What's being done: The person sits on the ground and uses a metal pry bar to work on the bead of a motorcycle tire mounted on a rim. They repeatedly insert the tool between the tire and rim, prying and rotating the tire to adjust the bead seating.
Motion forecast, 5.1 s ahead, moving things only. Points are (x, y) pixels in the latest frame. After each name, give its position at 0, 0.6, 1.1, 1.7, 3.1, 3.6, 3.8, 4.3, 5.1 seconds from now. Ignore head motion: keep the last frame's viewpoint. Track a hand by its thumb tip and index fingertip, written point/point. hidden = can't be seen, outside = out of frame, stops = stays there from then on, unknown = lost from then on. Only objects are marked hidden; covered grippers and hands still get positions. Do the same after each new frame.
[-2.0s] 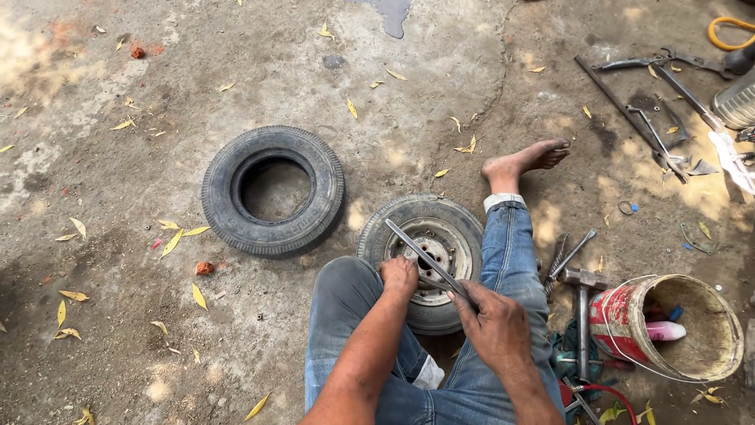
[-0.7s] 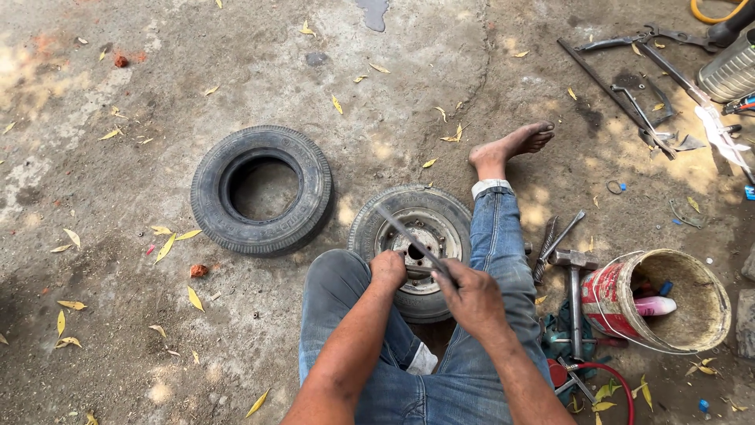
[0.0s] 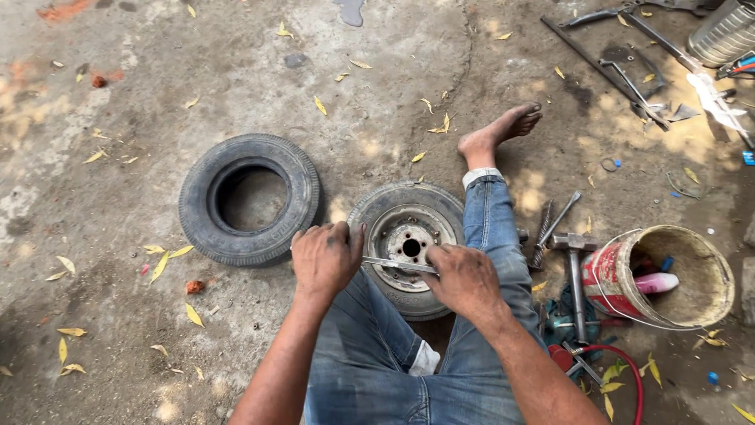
metal T-handle wrench bar: (387, 262) (422, 249) (384, 235) (392, 240) (407, 226) (409, 241) (386, 224) (378, 243) (427, 257)
left hand: (367, 223)/(349, 237) (382, 292)/(368, 295) (391, 226)/(375, 225) (384, 266)/(369, 266) (437, 251)/(430, 232) (421, 239)/(412, 241) (406, 228)/(402, 235) (409, 244)/(397, 256) (450, 259)/(439, 266)
right hand: (419, 274)/(431, 261) (435, 232)/(445, 210) (387, 276)/(390, 266) (398, 199)/(410, 163) (314, 268)/(291, 245) (321, 313)/(333, 304) (377, 313)/(395, 322) (452, 201)/(456, 214) (338, 341)/(358, 334)

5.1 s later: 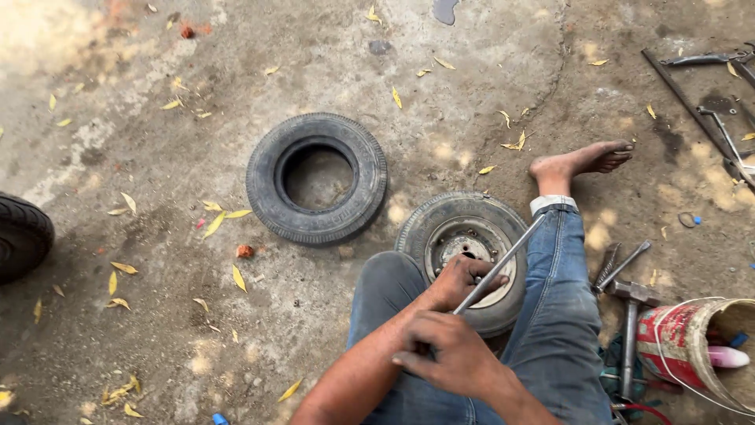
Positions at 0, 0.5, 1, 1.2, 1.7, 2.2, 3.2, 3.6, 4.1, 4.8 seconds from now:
metal T-handle wrench bar: (490, 276) (470, 261) (463, 263) (475, 252) (466, 254) (444, 275) (478, 259) (466, 256) (466, 244) (437, 256)
left hand: (504, 280)/(488, 284) (483, 264)/(470, 217) (471, 269)/(443, 262) (461, 270)/(450, 263) (480, 247)/(468, 220) (459, 193)/(431, 196) (473, 242)/(463, 218) (486, 182)/(466, 181) (427, 275)/(409, 277) (446, 214)/(429, 208)
right hand: (395, 354)/(416, 348) (378, 376)/(403, 370) (538, 265)/(540, 264) (570, 173)/(568, 185) (436, 221)/(445, 218) (460, 339)/(458, 300) (439, 232)/(439, 225) (454, 322)/(465, 288) (510, 200)/(519, 175) (422, 271)/(420, 249)

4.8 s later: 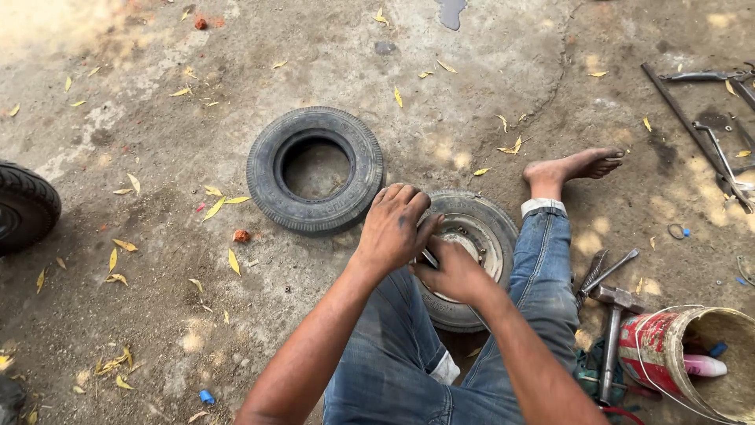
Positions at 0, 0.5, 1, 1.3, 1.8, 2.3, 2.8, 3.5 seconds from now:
metal T-handle wrench bar: (428, 256) (449, 259) (448, 258) (464, 271) (465, 261) (463, 249) (464, 284) (459, 259)
left hand: (438, 214)/(422, 208) (403, 235)/(380, 245) (417, 307)/(397, 314) (461, 226)/(451, 214) (441, 201)/(413, 217) (409, 265)/(388, 271) (439, 215)/(430, 195) (418, 284)/(396, 289)
right hand: (414, 271)/(416, 251) (518, 238)/(503, 249) (435, 234)/(448, 235) (437, 244)/(435, 233) (496, 303)/(503, 292) (479, 251)/(491, 226) (410, 263)/(407, 246) (509, 200)/(517, 199)

